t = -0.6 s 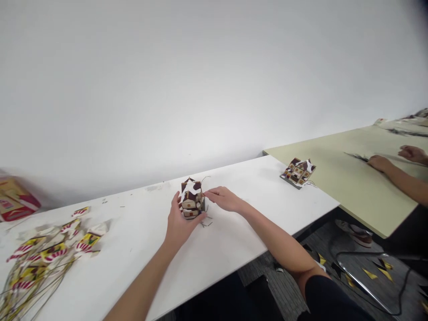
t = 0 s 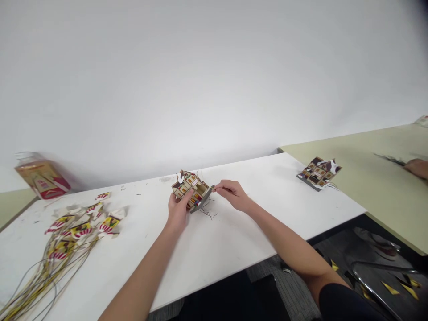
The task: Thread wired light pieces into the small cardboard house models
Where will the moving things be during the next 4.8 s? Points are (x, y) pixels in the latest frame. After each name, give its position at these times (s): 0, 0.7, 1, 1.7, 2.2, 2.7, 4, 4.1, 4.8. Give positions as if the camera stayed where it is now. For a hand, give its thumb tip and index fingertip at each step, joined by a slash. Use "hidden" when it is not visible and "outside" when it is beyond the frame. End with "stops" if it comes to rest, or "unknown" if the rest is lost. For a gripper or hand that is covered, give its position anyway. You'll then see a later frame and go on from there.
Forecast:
cardboard house model with brown and white roof: (192, 191) (192, 186) (197, 187) (200, 189) (199, 192) (200, 194) (196, 194) (195, 193) (192, 192)
left hand: (193, 188)/(185, 188) (196, 192)/(180, 181) (203, 197)/(182, 179) (206, 192)/(188, 178) (203, 192)/(189, 183) (204, 196)/(191, 185) (198, 191)/(186, 186) (197, 190)/(185, 186) (193, 188)/(184, 186)
right hand: (217, 190)/(212, 194) (223, 192)/(225, 196) (221, 193)/(221, 197) (213, 195)/(211, 196) (218, 205)/(211, 198) (217, 202)/(214, 200) (217, 193)/(221, 195) (217, 194)/(221, 195) (226, 182)/(229, 185)

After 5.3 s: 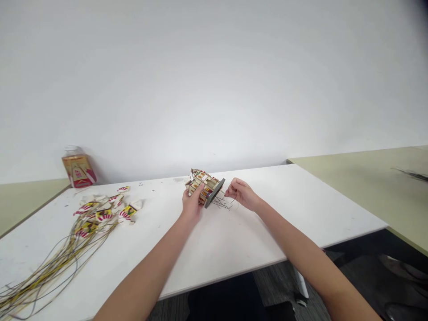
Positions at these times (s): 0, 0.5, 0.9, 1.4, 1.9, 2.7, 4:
yellow wired light piece with red-striped awning: hidden (212, 181) (219, 189) (222, 190) (223, 192) (227, 191) (223, 192)
left hand: (203, 183)/(197, 183) (204, 183)/(199, 181) (212, 188)/(199, 180) (213, 189)/(200, 181) (215, 192)/(201, 182) stops
right hand: (232, 182)/(235, 188) (229, 183)/(233, 189) (230, 186)/(231, 180) (232, 187)/(223, 184) (233, 192)/(223, 187) (227, 196)/(226, 191) (218, 197)/(220, 187)

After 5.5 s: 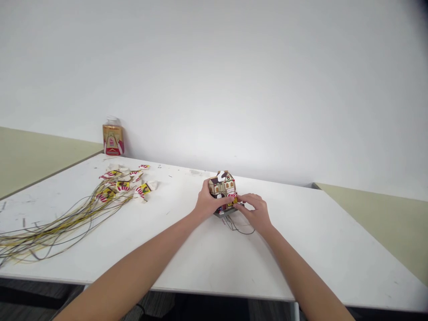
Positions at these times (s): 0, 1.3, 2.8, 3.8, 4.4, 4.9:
cardboard house model with brown and white roof: (223, 191) (226, 195) (231, 195) (233, 196) stops
left hand: (232, 198)/(217, 181) (233, 209)/(221, 179) (232, 207)/(229, 183) (233, 211)/(229, 180) (232, 209)/(227, 178) (234, 209)/(226, 177)
right hand: (235, 204)/(235, 199) (234, 208)/(243, 204) (234, 208)/(240, 185) (233, 209)/(239, 186) (231, 209)/(239, 183) (231, 210)/(242, 182)

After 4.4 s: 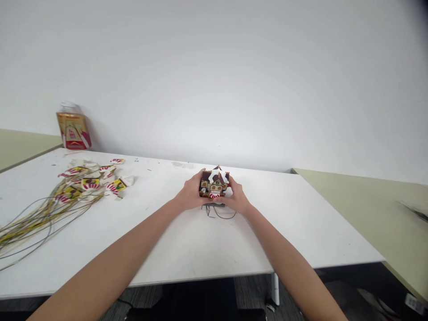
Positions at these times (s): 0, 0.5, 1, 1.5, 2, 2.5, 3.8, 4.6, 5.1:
cardboard house model with brown and white roof: (215, 185) (217, 184) (217, 183) (216, 173) (207, 172) (212, 178) (211, 178) (215, 187) (214, 189)
yellow wired light piece with red-striped awning: (215, 195) (216, 196) (215, 186) (214, 177) (213, 168) (215, 171) (208, 175) hidden hidden
left hand: (215, 200)/(210, 169) (216, 199)/(208, 168) (214, 193)/(217, 173) (215, 184)/(203, 158) (203, 170)/(195, 165) (204, 167)/(195, 167) (212, 190)/(209, 170) (208, 190)/(221, 182) (221, 203)/(222, 182)
right hand: (214, 200)/(221, 174) (214, 201)/(225, 172) (225, 189)/(220, 176) (222, 182)/(234, 165) (218, 189)/(228, 168) (220, 189)/(227, 194) (218, 193)/(224, 188) (220, 185)/(218, 181) (222, 184)/(218, 183)

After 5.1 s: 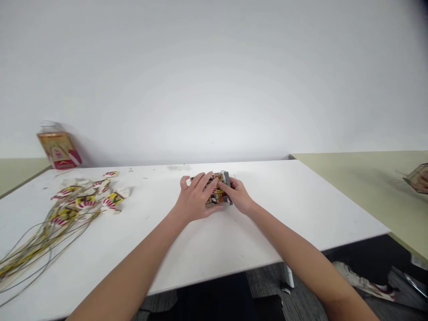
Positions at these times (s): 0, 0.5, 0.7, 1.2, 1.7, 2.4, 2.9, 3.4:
yellow wired light piece with red-striped awning: hidden (216, 190) (216, 189) (217, 186) (218, 186) (217, 185) (217, 184) (222, 181)
left hand: (221, 201)/(219, 180) (216, 193)/(215, 182) (217, 196)/(212, 177) (214, 191)/(214, 181) (215, 190)/(214, 182) (214, 189)/(215, 183) (208, 198)/(210, 172) (207, 195)/(214, 171)

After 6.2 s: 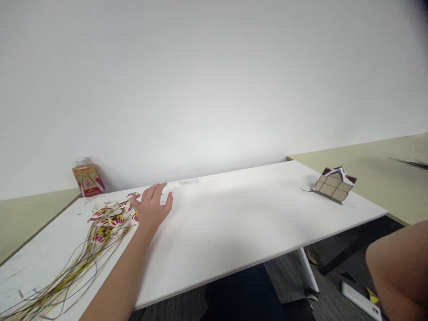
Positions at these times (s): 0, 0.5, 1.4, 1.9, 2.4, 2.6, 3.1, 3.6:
cardboard house model with brown and white roof: (334, 185) (334, 185) (328, 183) (244, 182) (210, 199) (207, 201) (201, 202) (208, 202)
left hand: (171, 194)/(168, 186) (174, 196)/(172, 187) (186, 193)/(183, 184) (202, 209)/(196, 197) (210, 218)/(197, 194) (210, 216)/(196, 194) (206, 211)/(195, 195) (206, 215)/(193, 194)

